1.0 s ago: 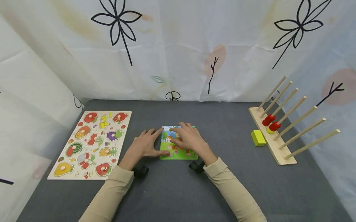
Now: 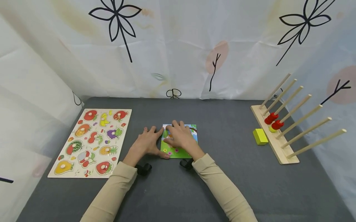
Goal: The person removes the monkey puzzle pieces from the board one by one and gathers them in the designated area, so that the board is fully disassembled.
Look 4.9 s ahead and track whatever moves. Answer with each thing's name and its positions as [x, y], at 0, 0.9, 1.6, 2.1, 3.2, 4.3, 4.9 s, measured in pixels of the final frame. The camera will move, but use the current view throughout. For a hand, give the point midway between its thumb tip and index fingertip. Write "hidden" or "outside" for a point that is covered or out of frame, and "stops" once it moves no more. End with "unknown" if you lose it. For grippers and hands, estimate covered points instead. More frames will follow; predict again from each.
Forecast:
right hand: [164, 135] [167, 142] [163, 133] [163, 134] [164, 133] [164, 132] [167, 129]

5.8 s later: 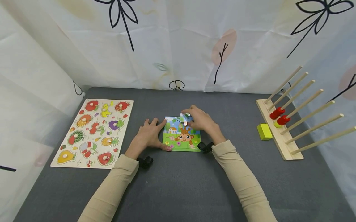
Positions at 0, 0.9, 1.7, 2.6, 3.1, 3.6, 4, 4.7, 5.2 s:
corner jigsaw piece with sky and green tree: [185, 118] [197, 119] [209, 120] stops
right hand: [183, 118] [196, 119] [208, 120] [187, 118] [175, 121] [173, 126] [175, 125] [175, 124] [176, 122]

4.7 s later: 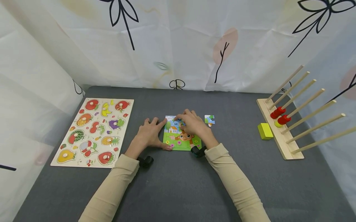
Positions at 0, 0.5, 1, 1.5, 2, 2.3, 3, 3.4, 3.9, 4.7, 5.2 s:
blue jigsaw piece with monkey's feet: [180, 122] [180, 121] [180, 121] [180, 121] [180, 121] [180, 121] [181, 121] [181, 121] [184, 120] [215, 118] [226, 121]
right hand: [176, 123] [176, 121] [177, 122] [177, 122] [177, 122] [177, 122] [177, 122] [177, 122] [179, 120] [211, 119] [224, 122]

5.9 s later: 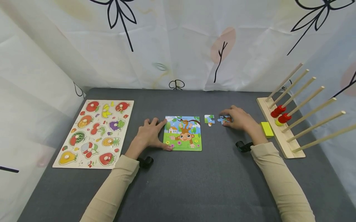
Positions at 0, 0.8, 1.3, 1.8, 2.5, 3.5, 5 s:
right hand: [220, 118] [181, 125] [177, 139] [179, 132] [185, 128] [187, 125] [195, 119]

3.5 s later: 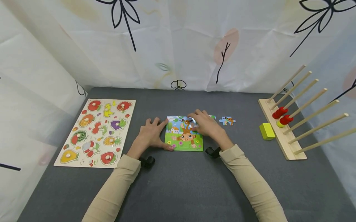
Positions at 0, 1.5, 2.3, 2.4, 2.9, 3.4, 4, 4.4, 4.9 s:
corner jigsaw piece with branch and leaves: [192, 121] [200, 119] [214, 116] [215, 116] [224, 117] [238, 119] [240, 120] stops
right hand: [188, 125] [197, 119] [210, 116] [211, 116] [222, 116] [237, 118] [238, 119] [236, 114] [211, 109]

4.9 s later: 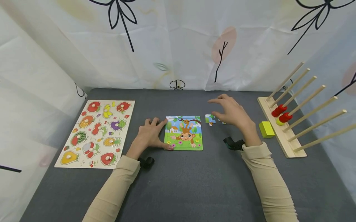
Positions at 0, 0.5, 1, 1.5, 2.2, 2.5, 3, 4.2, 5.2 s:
right hand: [210, 108] [181, 119] [168, 135] [167, 137] [167, 137] [167, 137] [167, 136] [168, 133] [176, 129]

